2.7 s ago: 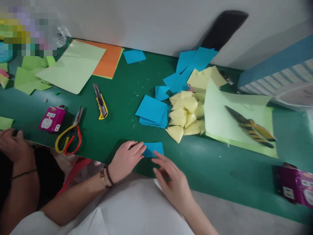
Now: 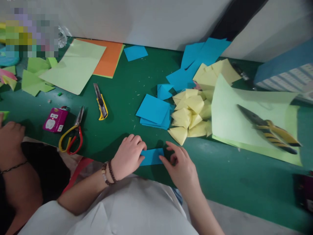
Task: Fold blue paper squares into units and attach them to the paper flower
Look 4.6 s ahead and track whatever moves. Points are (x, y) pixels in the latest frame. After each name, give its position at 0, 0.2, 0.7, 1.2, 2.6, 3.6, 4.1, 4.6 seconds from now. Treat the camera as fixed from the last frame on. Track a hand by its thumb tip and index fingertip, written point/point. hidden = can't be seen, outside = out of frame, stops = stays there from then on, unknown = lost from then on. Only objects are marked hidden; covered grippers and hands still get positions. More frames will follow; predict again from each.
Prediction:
blue paper square: (152, 157) (152, 160) (153, 161) (162, 160) (157, 152) (162, 156) (157, 153) (149, 152)
left hand: (142, 154)/(144, 152) (140, 156)/(143, 157) (147, 155)/(146, 158) (146, 153)/(151, 155) (149, 154)/(151, 136) (153, 152)/(155, 148) (144, 151)/(145, 156) (139, 157)/(139, 157)
right hand: (163, 153)/(165, 144) (160, 153)/(161, 148) (162, 157)/(164, 160) (171, 165)/(168, 164) (169, 154)/(173, 144) (164, 152)/(165, 154) (173, 160)/(168, 151) (162, 163)/(155, 161)

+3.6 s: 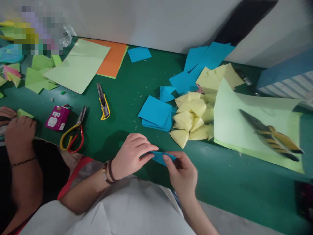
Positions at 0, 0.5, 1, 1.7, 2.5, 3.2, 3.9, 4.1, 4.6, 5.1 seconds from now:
blue paper square: (163, 158) (158, 155) (150, 153) (147, 146) stops
left hand: (154, 154)/(157, 150) (145, 152)/(146, 157) (140, 158)/(140, 159) (139, 148)/(140, 144) (138, 146)/(144, 142) (140, 150)/(143, 143) (140, 150)/(142, 143) (140, 150)/(142, 142) (140, 150)/(142, 143) (137, 148)/(143, 144)
right hand: (165, 154)/(166, 156) (174, 162)/(169, 153) (163, 165)/(156, 162) (154, 142)/(155, 139) (155, 141)/(154, 139) (155, 141)/(154, 139) (147, 174)/(145, 167) (147, 173)/(144, 166) (167, 160)/(168, 156) (151, 151)/(152, 155)

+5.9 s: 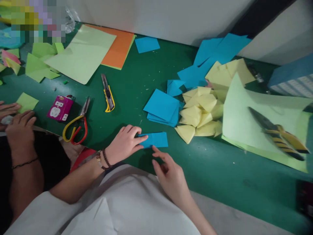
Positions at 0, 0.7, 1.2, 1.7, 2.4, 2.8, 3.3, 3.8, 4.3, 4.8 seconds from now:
blue paper square: (154, 140) (162, 146) (160, 154) (163, 144) stops
left hand: (142, 144)/(146, 138) (149, 140)/(154, 143) (154, 159)/(156, 155) (154, 153)/(156, 151) (152, 153)/(160, 151) (152, 153)/(160, 151) (151, 151)/(163, 148) (151, 148)/(162, 146) (153, 154)/(160, 147) (154, 156)/(159, 154)
right hand: (154, 161)/(153, 158) (171, 152)/(172, 154) (168, 164)/(163, 165) (167, 153)/(165, 149) (166, 149)/(166, 149) (167, 149)/(167, 148) (167, 150)/(167, 149) (153, 157)/(154, 162) (155, 171)/(156, 170) (173, 166)/(173, 169)

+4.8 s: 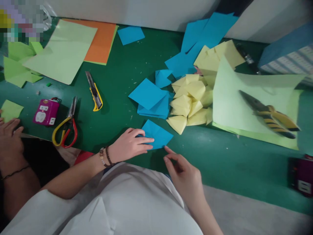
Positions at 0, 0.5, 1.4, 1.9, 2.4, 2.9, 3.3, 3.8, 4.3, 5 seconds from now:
left hand: (148, 150)/(152, 148) (143, 147)/(149, 150) (147, 160)/(150, 151) (146, 158)/(148, 152) (147, 162)/(156, 150) (147, 162)/(154, 152) (147, 162)/(154, 152) (147, 163)/(155, 151) (147, 163)/(154, 151) (148, 163)/(153, 152)
right hand: (167, 158)/(167, 161) (176, 143)/(166, 141) (169, 151)/(164, 151) (162, 144)/(160, 141) (162, 143)/(160, 142) (162, 143)/(160, 142) (162, 143)/(160, 142) (162, 144)/(160, 142) (162, 143)/(160, 142) (163, 161)/(162, 158)

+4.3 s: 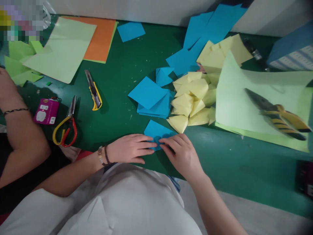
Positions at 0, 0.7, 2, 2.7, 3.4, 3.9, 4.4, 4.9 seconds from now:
blue paper square: (157, 135) (159, 136) (158, 142) (160, 140) (158, 139) stops
right hand: (162, 143)/(159, 142) (163, 162)/(162, 158) (177, 148)/(167, 144) (168, 152)/(163, 150) (162, 143)/(160, 138) (162, 142)/(159, 137) (162, 141)/(160, 136) (165, 143)/(162, 138)

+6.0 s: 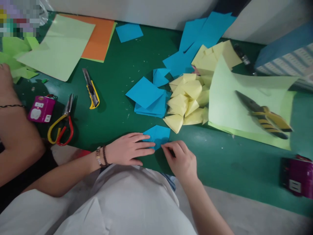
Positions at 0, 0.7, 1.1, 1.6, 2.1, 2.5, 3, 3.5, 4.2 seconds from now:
blue paper square: (156, 137) (155, 141) (152, 142) (150, 143) (149, 140) stops
left hand: (144, 165)/(154, 151) (142, 165)/(147, 154) (140, 160)/(141, 152) (140, 164)/(144, 151) (140, 166)/(142, 154) (140, 166)/(148, 153) (141, 166)/(148, 153) (140, 167)/(147, 154) (141, 167)/(150, 149)
right hand: (165, 145)/(166, 148) (175, 144)/(168, 138) (164, 149)/(158, 148) (162, 152)/(157, 151) (156, 143)/(154, 139) (156, 142)/(155, 139) (158, 144)/(157, 140) (162, 143)/(160, 139) (157, 145)/(156, 145)

